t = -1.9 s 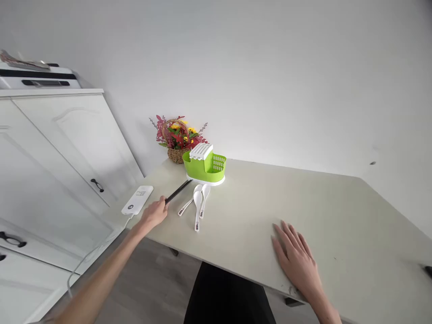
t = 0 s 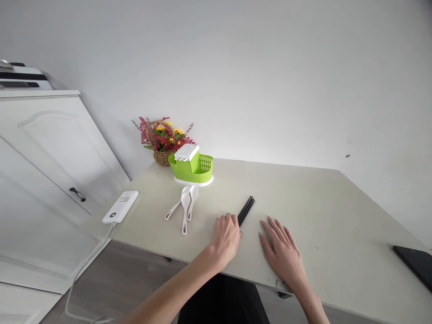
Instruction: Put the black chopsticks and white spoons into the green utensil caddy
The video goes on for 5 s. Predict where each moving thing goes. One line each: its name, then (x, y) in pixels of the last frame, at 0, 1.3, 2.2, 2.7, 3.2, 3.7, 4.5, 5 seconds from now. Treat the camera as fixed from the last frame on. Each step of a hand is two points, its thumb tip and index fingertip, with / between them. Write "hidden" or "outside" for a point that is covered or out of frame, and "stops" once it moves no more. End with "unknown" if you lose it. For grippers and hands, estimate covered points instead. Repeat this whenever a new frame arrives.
white spoon: (192, 201) (192, 201) (196, 194) (193, 194) (240, 203) (273, 215) (273, 216) (270, 223)
white spoon: (185, 211) (185, 211) (188, 195) (191, 194) (239, 202) (275, 215) (270, 216) (263, 224)
white spoon: (178, 203) (178, 203) (184, 193) (190, 194) (238, 202) (274, 215) (269, 217) (261, 223)
left hand: (239, 232)/(235, 224) (194, 206)/(181, 196) (191, 201)/(182, 190) (191, 202)/(191, 202) (233, 213)/(234, 211) (260, 227)/(267, 222) (265, 230)/(264, 226) (255, 201)/(246, 182)

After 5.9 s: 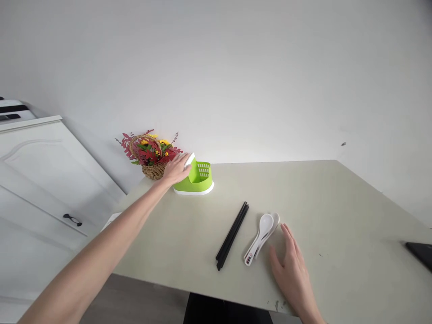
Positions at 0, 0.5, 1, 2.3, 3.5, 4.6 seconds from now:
green utensil caddy: (192, 177) (241, 177) (258, 182) (259, 182) stops
pair of black chopsticks: (232, 234) (232, 234) (232, 234) (231, 235) (222, 227) (216, 199)
left hand: (190, 164)/(191, 153) (250, 163)/(248, 152) (278, 165)/(273, 155) (234, 231)/(235, 222) (225, 218)/(220, 211) (213, 211)/(220, 219)
right hand: (272, 245)/(282, 226) (273, 244)/(281, 225) (277, 244)/(281, 225) (279, 201)/(274, 191) (224, 209)/(230, 217) (207, 191)/(213, 197)

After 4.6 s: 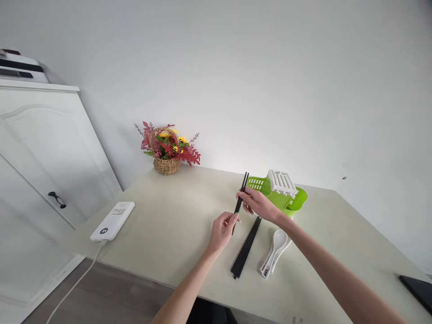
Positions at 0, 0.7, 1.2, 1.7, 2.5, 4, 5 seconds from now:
pair of black chopsticks: (239, 202) (240, 204) (278, 158) (261, 177) stops
pair of black chopsticks: (247, 248) (247, 248) (247, 248) (247, 248) (247, 248) (247, 254) (247, 221)
right hand: (239, 192)/(239, 200) (243, 183)/(248, 195) (299, 134)/(295, 145) (266, 158)/(268, 166) (262, 224)/(257, 226) (258, 233)/(258, 237) (268, 204)/(263, 210)

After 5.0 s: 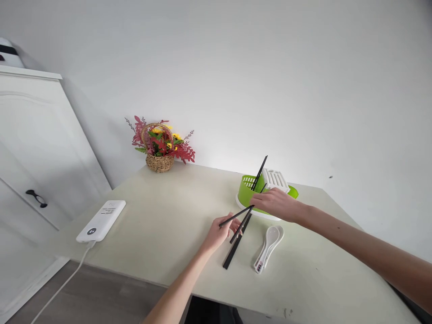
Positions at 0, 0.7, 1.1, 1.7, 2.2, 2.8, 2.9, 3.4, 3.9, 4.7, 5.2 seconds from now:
pair of black chopsticks: (242, 219) (244, 210) (245, 205) (246, 197) (241, 203) (243, 205) (245, 204) (280, 153) (258, 172) stops
pair of black chopsticks: (237, 242) (237, 242) (237, 242) (237, 242) (237, 242) (237, 242) (237, 242) (237, 242) (237, 242) (235, 235) (231, 225)
left hand: (231, 211)/(240, 226) (239, 222)/(250, 232) (234, 214)/(236, 228) (231, 213)/(237, 223) (238, 219)/(243, 218) (241, 224)/(243, 224) (241, 224)/(243, 224) (240, 223)/(240, 233) (242, 228)/(241, 232) (233, 236)/(231, 234) (228, 229)/(231, 232)
right hand: (262, 202)/(258, 208) (256, 197)/(251, 203) (256, 192)/(256, 192) (251, 181)/(255, 184) (242, 187)/(252, 198) (245, 193)/(252, 202) (247, 190)/(251, 199) (299, 128)/(295, 140) (259, 153)/(261, 161) (276, 247)/(268, 248) (283, 258)/(274, 260)

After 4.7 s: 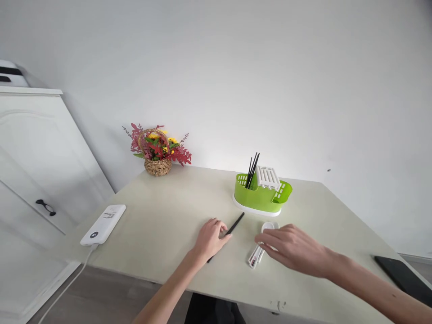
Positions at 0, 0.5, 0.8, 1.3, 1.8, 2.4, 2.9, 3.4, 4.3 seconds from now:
pair of black chopsticks: (228, 233) (223, 224) (250, 208) (256, 210) (256, 213) (234, 166) (242, 162) (245, 167) (245, 167)
white spoon: (263, 248) (263, 248) (263, 248) (263, 248) (263, 248) (263, 248) (263, 248) (263, 248) (274, 241)
left hand: (228, 235)/(226, 232) (222, 228)/(226, 230) (255, 209)/(251, 211) (256, 204)/(254, 206) (254, 205)/(252, 206) (235, 160)/(228, 160) (248, 160)/(241, 161) (237, 165)/(235, 167) (214, 204)/(214, 210)
right hand: (263, 242)/(257, 244) (270, 253)/(263, 255) (268, 235)/(262, 230) (274, 236)/(266, 251) (277, 241)/(263, 247) (297, 241)/(288, 238) (302, 243)/(297, 242) (301, 242)/(297, 245) (278, 225)/(283, 230)

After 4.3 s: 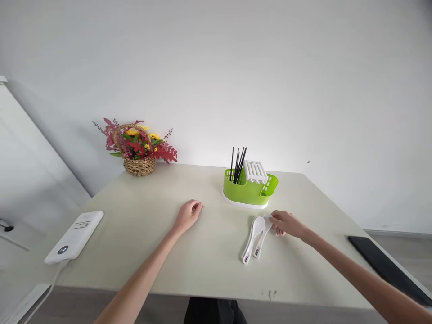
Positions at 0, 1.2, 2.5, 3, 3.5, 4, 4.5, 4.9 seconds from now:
white spoon: (264, 236) (239, 184) stops
white spoon: (253, 238) (253, 238) (260, 243) (247, 203) (233, 161) (228, 177) (229, 181) (231, 180)
left hand: (203, 204)/(204, 210) (204, 210)/(206, 217) (208, 206)/(207, 214) (207, 207)/(207, 215) (205, 212)/(206, 220) stops
right hand: (266, 219)/(272, 224) (244, 184)/(241, 183) (268, 227)/(267, 235) (267, 193)/(268, 196) (249, 153)/(249, 154) (234, 175)/(234, 176) (233, 182)/(231, 181) (252, 195)/(246, 189)

